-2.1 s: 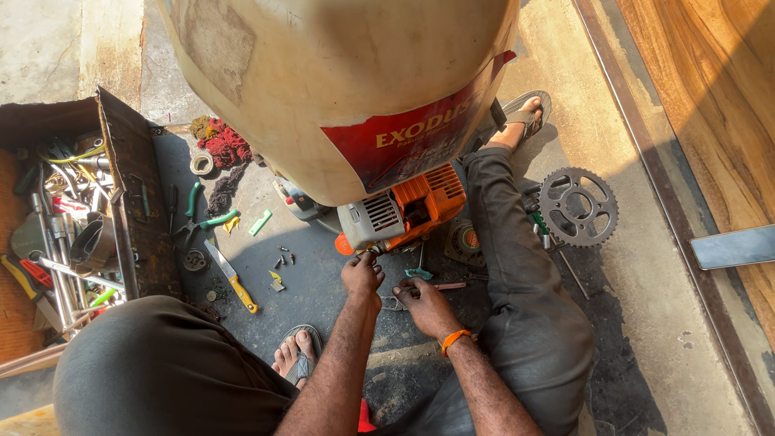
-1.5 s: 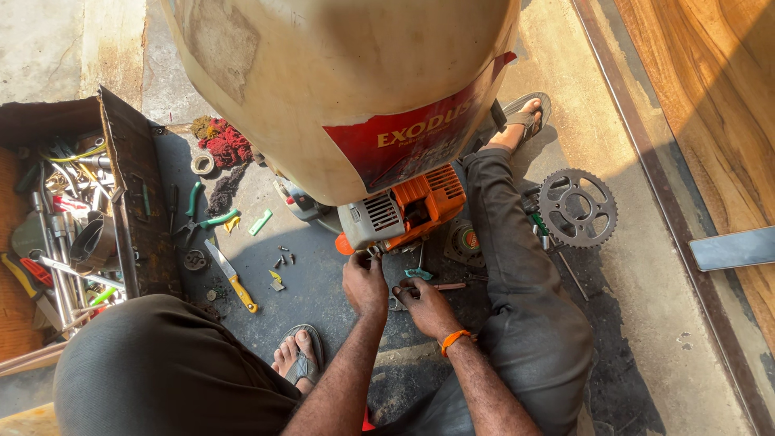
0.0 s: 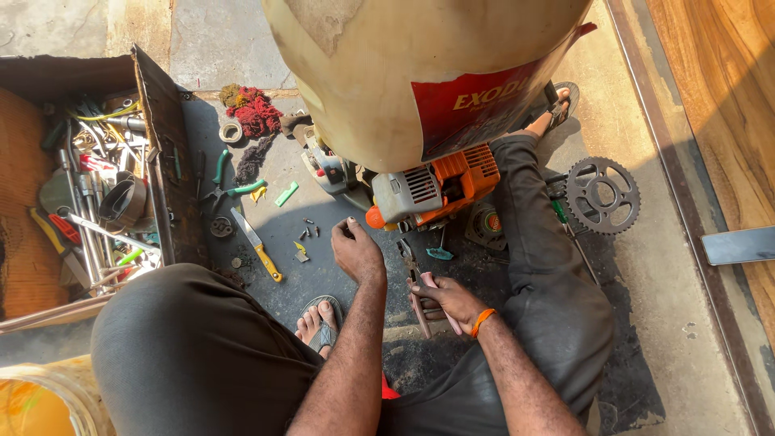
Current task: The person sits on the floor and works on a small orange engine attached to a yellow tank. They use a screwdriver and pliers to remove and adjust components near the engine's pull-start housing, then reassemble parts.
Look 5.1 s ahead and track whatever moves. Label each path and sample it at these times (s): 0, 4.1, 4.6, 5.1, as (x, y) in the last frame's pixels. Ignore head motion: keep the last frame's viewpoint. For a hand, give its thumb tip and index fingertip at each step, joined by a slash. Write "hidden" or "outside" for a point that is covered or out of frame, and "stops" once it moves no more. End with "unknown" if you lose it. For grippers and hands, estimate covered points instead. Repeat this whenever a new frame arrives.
pink-handled pliers: (420, 286) (437, 281) stops
right hand: (414, 285)/(412, 292) (540, 249)/(539, 247) (409, 263)/(421, 255) (419, 255)/(423, 251)

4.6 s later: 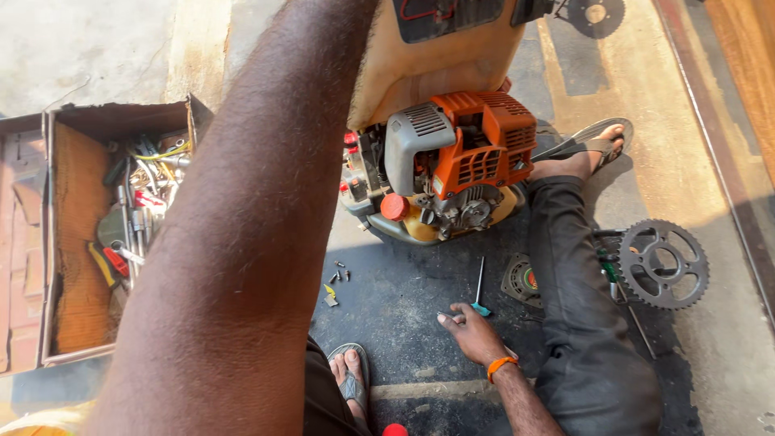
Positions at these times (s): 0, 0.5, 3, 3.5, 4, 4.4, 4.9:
yellow tank sprayer with orange engine: hidden hidden hidden hidden (458, 95) (434, 94) (434, 94)
round pull-start housing with orange handle: (523, 280) (523, 280) (523, 280) (523, 280) (523, 280) (524, 276) (504, 286)
right hand: (440, 316)/(453, 305) (451, 307)/(456, 301) (456, 290)/(474, 275) (455, 280)/(447, 275) (460, 292)/(474, 286) (496, 276)/(545, 264) (490, 289)/(532, 270)

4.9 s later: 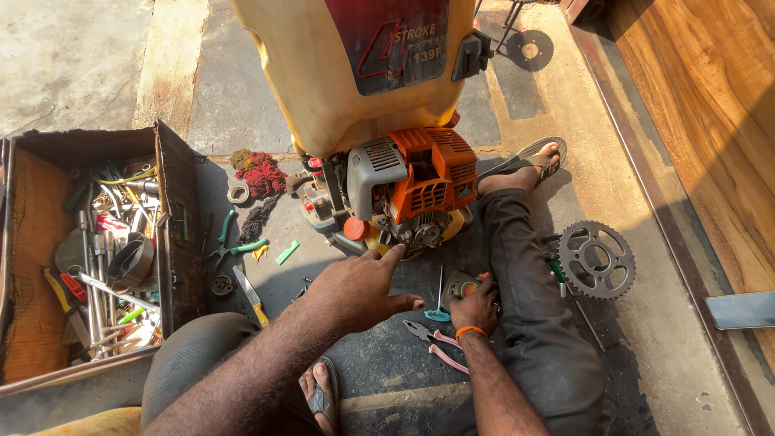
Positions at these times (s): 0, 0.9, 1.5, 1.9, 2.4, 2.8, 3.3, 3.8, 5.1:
round pull-start housing with orange handle: (464, 291) (427, 303) (436, 237) (426, 233) stops
left hand: (420, 307)/(395, 246) (424, 277)/(407, 266) (408, 243)/(400, 234) (400, 254)/(384, 245) (412, 272)/(375, 249) (368, 217)/(331, 200) (354, 211)/(319, 196) (357, 211)/(327, 192) (312, 297)/(308, 286)
right hand: (452, 296)/(488, 275) (434, 346)/(477, 281) (421, 262)/(459, 224) (412, 260)/(448, 225) (405, 257)/(448, 225) (407, 257)/(446, 220) (406, 256)/(449, 218) (400, 262)/(456, 222) (547, 128)/(554, 133)

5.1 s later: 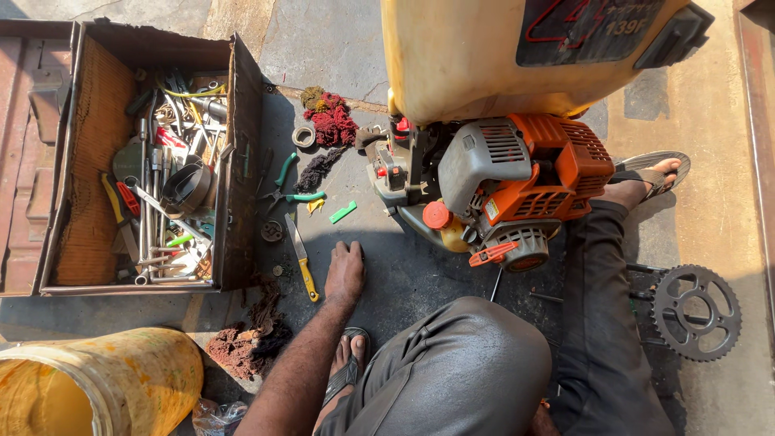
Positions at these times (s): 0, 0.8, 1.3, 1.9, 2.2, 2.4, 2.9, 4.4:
round pull-start housing with orange handle: (521, 246) (521, 246) (521, 246) (521, 246) (511, 243) (510, 241) stops
bunch of small screws: (348, 248) (374, 290) (609, 321) (552, 303) hidden hidden hidden hidden
small metal screw: hidden hidden hidden (555, 298) (569, 267) (554, 241) (552, 227) (546, 230)
left hand: (358, 264)/(357, 251) (369, 261)/(389, 256) (595, 255)/(604, 252) (531, 275)/(545, 282) (524, 260)/(513, 297) (513, 243)/(499, 288) (516, 239)/(502, 277) (520, 241)/(497, 271)
right hand: (703, 148)/(700, 153) (472, 332)/(475, 319) (630, 348)/(648, 319) (558, 309)/(563, 298) (576, 273)/(572, 265) (561, 248)/(564, 244) (553, 233)/(559, 233) (550, 231)/(557, 229)

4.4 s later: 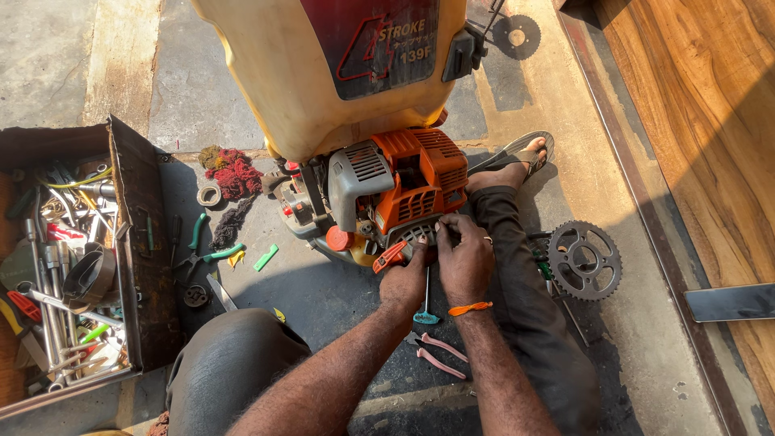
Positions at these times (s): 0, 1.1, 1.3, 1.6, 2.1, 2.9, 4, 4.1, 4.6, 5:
left hand: (421, 241)/(415, 273) (422, 241)/(418, 275) (421, 242)/(416, 275) (421, 241)/(414, 275) (420, 241)/(411, 269) (413, 240)/(414, 274) (420, 296)/(436, 307) (419, 298)/(435, 313) (415, 292)/(428, 317) (411, 286)/(377, 272)
right hand: (440, 225)/(446, 222) (440, 229)/(447, 223) (440, 226)/(450, 227) (443, 217)/(450, 231) (442, 217)/(450, 228) (438, 219)/(449, 226) (429, 318)/(436, 298) (428, 317)/(432, 302) (418, 323)/(427, 308) (433, 309)/(430, 297)

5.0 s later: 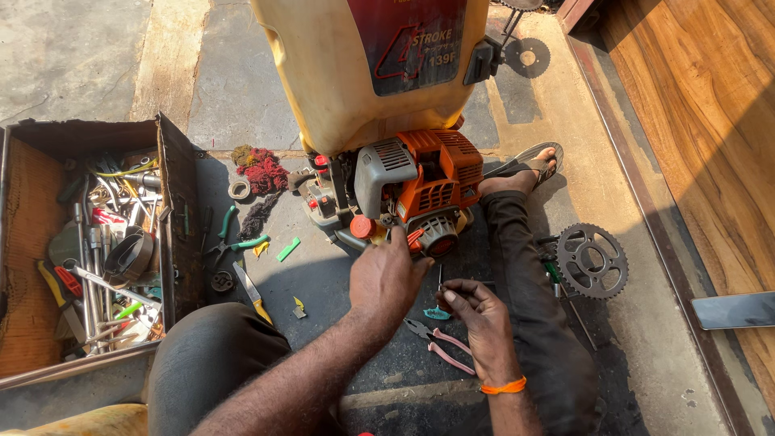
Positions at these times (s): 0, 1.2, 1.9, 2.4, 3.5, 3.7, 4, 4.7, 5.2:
round pull-start housing with orange handle: (435, 235) (427, 229) (422, 228) (418, 225) (430, 227) (430, 226) (430, 227) (418, 228) (432, 233)
left hand: (429, 270)/(397, 257) (405, 258)/(394, 251) (410, 254)/(396, 258) (399, 231)/(395, 254) (396, 173)/(394, 202) (400, 178)/(397, 203) (397, 173)/(395, 203) (447, 249)/(427, 263) (409, 281)/(414, 278)
right hand: (448, 293)/(445, 283) (429, 236)/(425, 223) (424, 234)/(429, 226) (414, 227)/(427, 225) (418, 232)/(429, 229) (419, 230)/(430, 230) (418, 226)/(431, 224) (413, 231)/(431, 229) (428, 263)/(436, 257)

